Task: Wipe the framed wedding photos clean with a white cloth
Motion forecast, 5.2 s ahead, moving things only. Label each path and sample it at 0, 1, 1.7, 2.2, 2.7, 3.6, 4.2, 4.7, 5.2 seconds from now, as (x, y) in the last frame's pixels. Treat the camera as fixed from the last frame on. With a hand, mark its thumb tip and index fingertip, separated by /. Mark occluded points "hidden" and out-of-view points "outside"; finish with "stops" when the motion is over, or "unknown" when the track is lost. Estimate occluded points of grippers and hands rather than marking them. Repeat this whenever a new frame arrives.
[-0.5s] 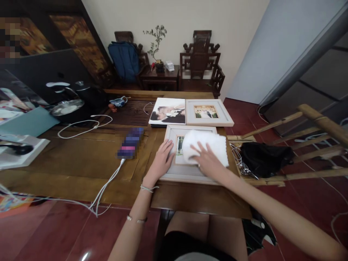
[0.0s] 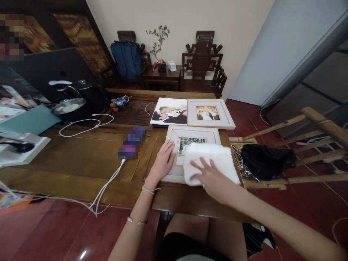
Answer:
white cloth: (210, 164) (208, 166) (189, 127) (233, 157) (215, 128) (209, 132) (206, 150) (210, 158) (200, 136)
right hand: (205, 180)/(191, 177) (204, 184)/(191, 184) (183, 137)/(178, 138) (228, 173)/(217, 171) (215, 144)/(202, 144) (205, 146)/(195, 143) (202, 165)/(188, 162) (203, 175)/(191, 171) (196, 149)/(185, 148)

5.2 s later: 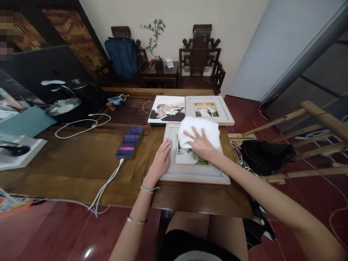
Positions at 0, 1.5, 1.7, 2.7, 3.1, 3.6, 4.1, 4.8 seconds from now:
white cloth: (200, 133) (231, 143) (235, 171) (206, 160) (206, 130) (203, 165) (207, 143) (203, 132)
right hand: (195, 147)/(185, 146) (223, 156)/(216, 156) (226, 188)/(213, 185) (206, 177)/(190, 175) (203, 143)/(194, 144) (209, 182)/(187, 179) (206, 157)/(195, 157) (201, 145)/(191, 145)

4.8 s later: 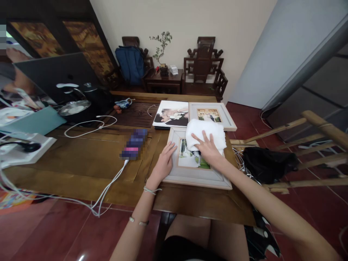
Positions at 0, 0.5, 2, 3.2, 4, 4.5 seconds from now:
white cloth: (206, 136) (207, 180) (197, 133) (219, 158) (219, 159) (194, 169)
right hand: (203, 149)/(193, 149) (213, 200)/(192, 197) (191, 142)/(185, 141) (216, 175)/(204, 170) (216, 174)/(203, 169) (180, 184)/(177, 184)

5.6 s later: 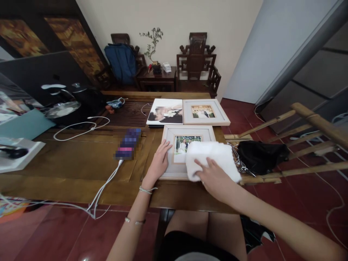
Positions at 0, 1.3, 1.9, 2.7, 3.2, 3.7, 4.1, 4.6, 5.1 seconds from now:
white cloth: (211, 160) (205, 137) (207, 176) (209, 160) (203, 136) (208, 162) (186, 153) (186, 127) (227, 145)
left hand: (167, 152)/(174, 145) (166, 154)/(175, 145) (166, 153)/(174, 144) (166, 153)/(174, 144) (166, 153)/(174, 145) (166, 153)/(174, 144) (167, 149)/(169, 139) stops
right hand: (203, 176)/(195, 173) (204, 152)/(194, 150) (206, 196)/(192, 192) (207, 175)/(195, 173) (200, 152)/(189, 147) (205, 180)/(191, 177) (177, 170)/(173, 170) (177, 137)/(175, 137) (218, 157)/(212, 157)

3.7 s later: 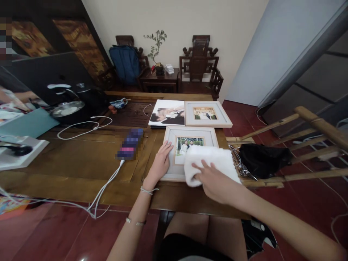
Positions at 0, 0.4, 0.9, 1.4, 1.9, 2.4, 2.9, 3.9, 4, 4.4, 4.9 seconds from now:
white cloth: (210, 165) (188, 155) (188, 128) (229, 148) (223, 137) (233, 169) (189, 152) (194, 169) (193, 156) (209, 136) (209, 162)
left hand: (168, 154)/(176, 146) (169, 151)/(171, 140) (169, 153)/(171, 141) (167, 153)/(172, 142) (168, 154)/(174, 144) (168, 154)/(172, 142) (170, 152)/(169, 140) (170, 154)/(174, 144) stops
right hand: (206, 183)/(192, 179) (179, 172)/(174, 171) (179, 139)/(177, 138) (220, 160)/(213, 160) (217, 148)/(209, 147) (224, 186)/(212, 185) (179, 165)/(175, 167) (197, 186)/(182, 186) (196, 172)/(181, 171) (207, 148)/(198, 148) (209, 180)/(195, 179)

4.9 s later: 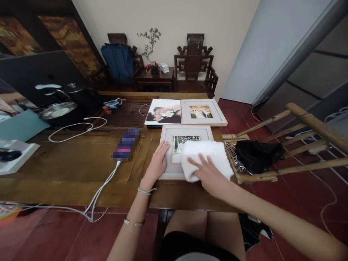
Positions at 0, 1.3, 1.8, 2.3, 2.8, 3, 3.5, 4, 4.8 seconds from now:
white cloth: (206, 159) (203, 127) (204, 174) (202, 128) (200, 171) (201, 141) (198, 159) (183, 135) (222, 163)
right hand: (206, 177)/(193, 176) (197, 141)/(190, 137) (198, 193)/(186, 191) (195, 143)/(189, 139) (196, 188)/(183, 183) (196, 155)/(187, 150) (191, 177)/(181, 173) (176, 150)/(171, 148) (215, 179)/(204, 177)

